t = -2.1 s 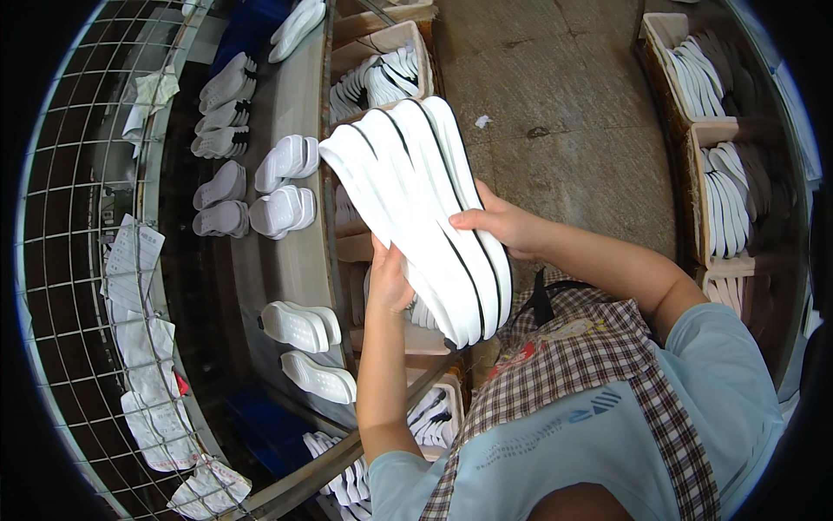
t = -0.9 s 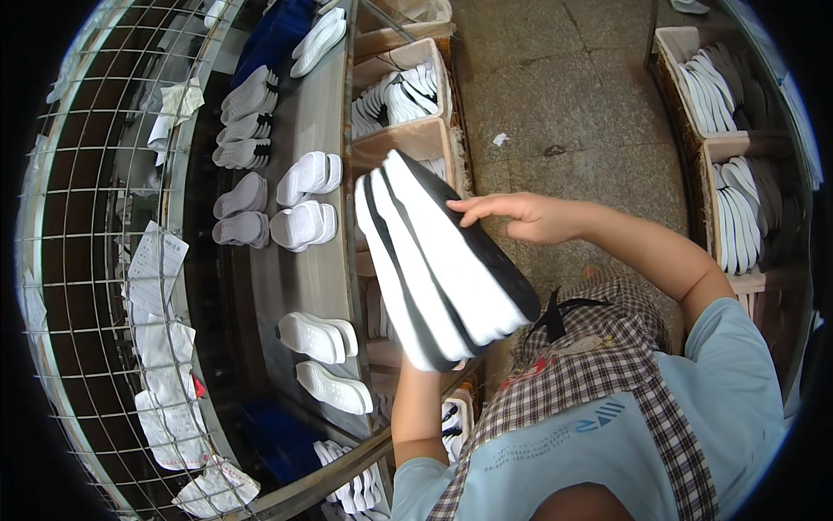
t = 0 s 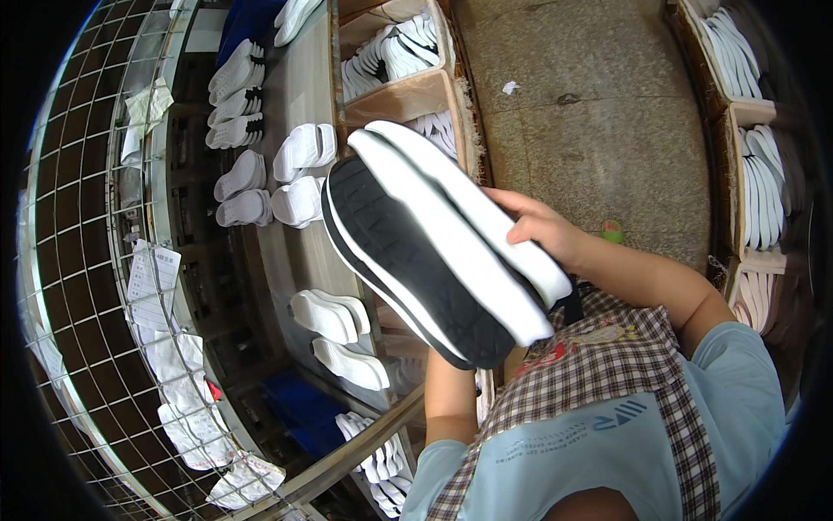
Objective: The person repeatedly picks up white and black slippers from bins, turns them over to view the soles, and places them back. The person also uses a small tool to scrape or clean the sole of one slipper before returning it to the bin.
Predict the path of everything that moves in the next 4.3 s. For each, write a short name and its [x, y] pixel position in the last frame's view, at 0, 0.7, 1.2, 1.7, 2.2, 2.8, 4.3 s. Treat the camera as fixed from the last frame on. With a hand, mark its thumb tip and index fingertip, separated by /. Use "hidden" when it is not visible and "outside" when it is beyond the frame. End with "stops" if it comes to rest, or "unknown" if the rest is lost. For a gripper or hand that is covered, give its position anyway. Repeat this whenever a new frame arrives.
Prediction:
stack of white soles with black treads: [442, 245] [454, 239] [480, 225] [479, 244] [472, 255] [526, 256] [374, 278]
single white sole with black toe tip: [321, 317] [321, 317] [321, 317] [321, 317] [323, 324] [497, 287] hidden
left hand: [438, 250]/[445, 206] [424, 262]/[433, 206] [400, 276]/[410, 222] [443, 251]/[428, 226] [361, 338]/[338, 338] [483, 314]/[456, 267] [381, 303]/[354, 292]
right hand: [514, 238]/[471, 198] [518, 228]/[485, 195] [561, 197]/[508, 198] [507, 223]/[492, 203] [484, 218]/[473, 239] [527, 230]/[517, 243] [478, 242]/[479, 235]

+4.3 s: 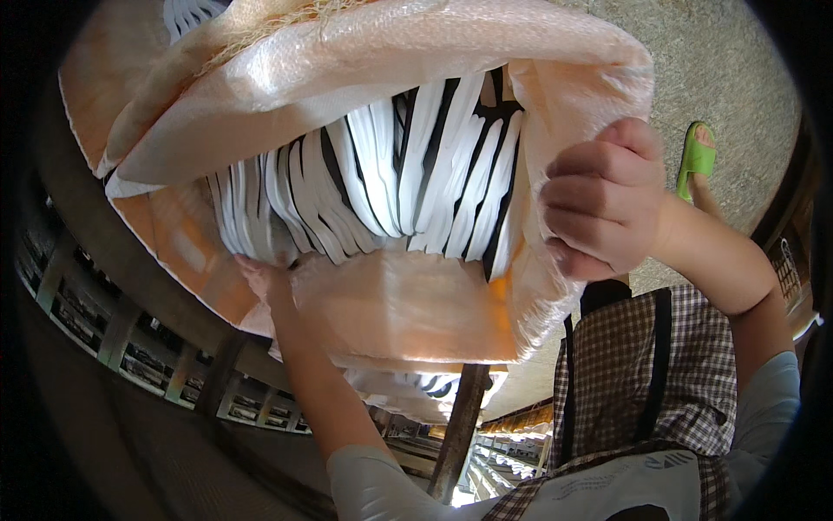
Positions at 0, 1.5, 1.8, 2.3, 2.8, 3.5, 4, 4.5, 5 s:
stack of lavender-white soles: hidden hidden [54, 339] [54, 390] hidden hidden hidden hidden hidden
right hand: [554, 234]/[566, 216] [713, 496]/[728, 477] unknown

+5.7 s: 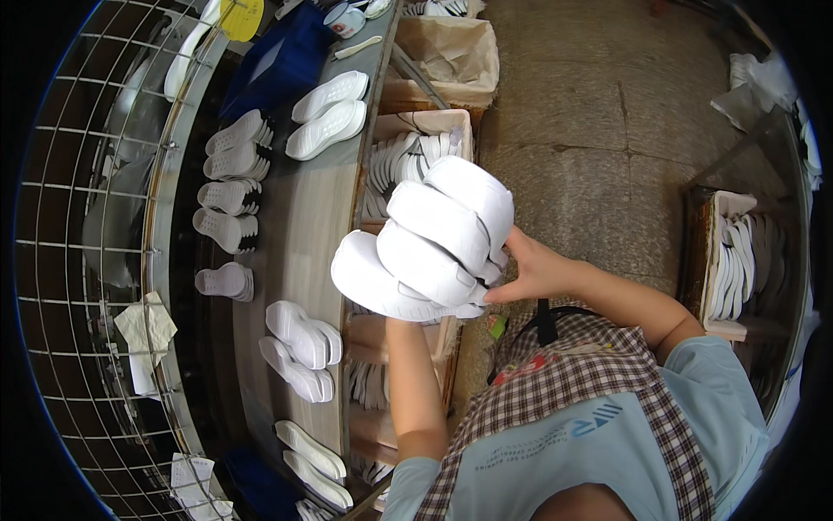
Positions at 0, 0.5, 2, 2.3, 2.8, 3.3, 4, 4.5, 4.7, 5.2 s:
stack of lavender-white soles: [427, 241] [446, 255] [445, 261] [457, 240] [451, 253] [445, 259] [463, 255] [458, 274] [458, 272] [444, 271]
single lavender-white sole: [290, 370] [290, 370] [290, 370] [290, 370] [290, 370] [290, 370] [290, 370] [290, 370] [294, 369] [329, 314]
right hand: [490, 302]/[479, 222] [495, 294]/[476, 226] [497, 270]/[479, 232] [536, 203]/[487, 212] [516, 233]/[474, 226] [513, 238]/[476, 232] [516, 235]/[479, 239] [462, 264]/[454, 256] [458, 257]/[450, 260] [450, 265]/[442, 244]

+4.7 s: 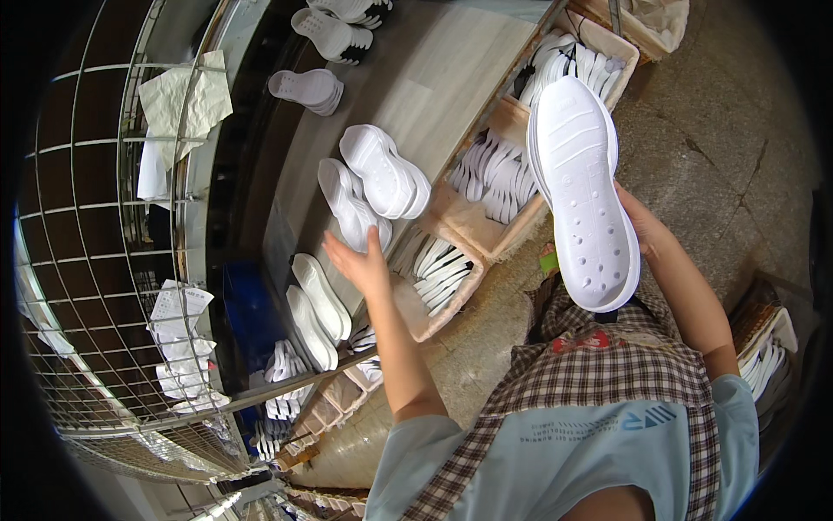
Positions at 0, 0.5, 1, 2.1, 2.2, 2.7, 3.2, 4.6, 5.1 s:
stack of lavender-white soles: [583, 193] [572, 183] [585, 218] [510, 198] [505, 200] [505, 200] [505, 200] hidden hidden
stack of lavender-white soles: [306, 90] [306, 90] [306, 90] [306, 90] [306, 90] [306, 90] [306, 90] [562, 116] [589, 135]
single lavender-white sole: [346, 204] [443, 157] [562, 207] hidden hidden hidden hidden hidden hidden
left hand: [375, 232]/[336, 231] [476, 292]/[461, 266] [562, 187]/[554, 183] [509, 214]/[494, 187] [507, 211]/[493, 185] [520, 193]/[505, 175] [319, 115]/[312, 112] [533, 211]/[550, 193] [616, 122]/[623, 123]
right hand: [603, 181]/[582, 176] [595, 183]/[582, 155] [612, 220]/[606, 181] [593, 266]/[596, 264] [589, 267]/[592, 266] [592, 253]/[595, 252] [600, 248]/[603, 247] [638, 143]/[622, 100] [666, 163]/[647, 126]

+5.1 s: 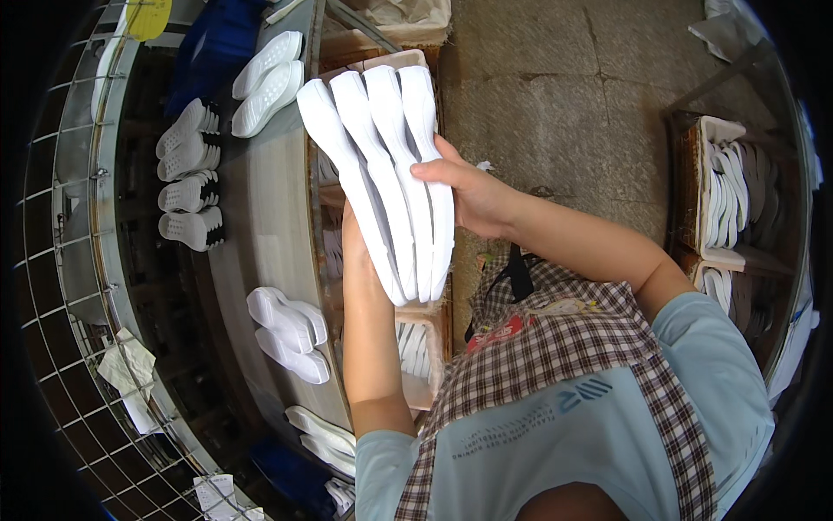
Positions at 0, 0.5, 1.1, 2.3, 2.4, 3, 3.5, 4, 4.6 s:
stack of lavender-white soles: [388, 180] [379, 185] [361, 187] [408, 192] [405, 194] [392, 206] [394, 214] [406, 191] [397, 195]
left hand: [371, 170]/[389, 156] [371, 172]/[390, 155] [358, 167]/[374, 147] [379, 206]/[381, 180] [378, 209]/[373, 181] [398, 223]/[373, 194] [391, 219]/[382, 198] [350, 253]/[380, 201] [331, 252]/[368, 192]
right hand: [414, 170]/[412, 137] [414, 171]/[414, 138] [419, 212]/[415, 136] [469, 171]/[445, 152] [476, 193]/[445, 155] [486, 235]/[465, 189] [466, 241]/[443, 195] [503, 143]/[447, 136] [498, 157]/[446, 163]

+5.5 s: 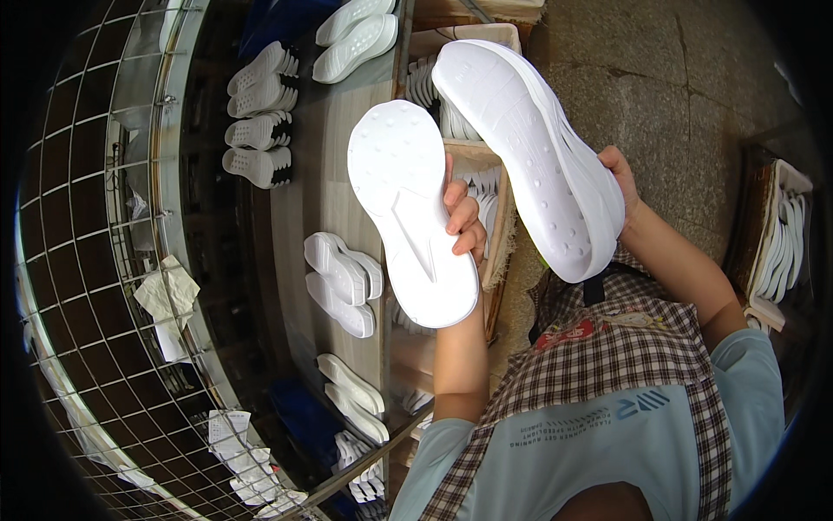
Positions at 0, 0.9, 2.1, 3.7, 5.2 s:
stack of lavender-white soles: [521, 169] [498, 195] [570, 279] hidden hidden
single lavender-white sole: [336, 268] [333, 269] [552, 296] hidden hidden
stack of white soles with black heels: [256, 167] [256, 167] [256, 167] [256, 167] [288, 218]
left hand: [386, 209]/[454, 160] [370, 292]/[332, 292] [504, 289]/[515, 261] [487, 209]/[484, 224] [329, 269]/[336, 259]
right hand: [598, 156]/[545, 151] [519, 168]/[500, 187] [561, 218]/[558, 234] [652, 246]/[657, 247] [527, 158]/[526, 151]

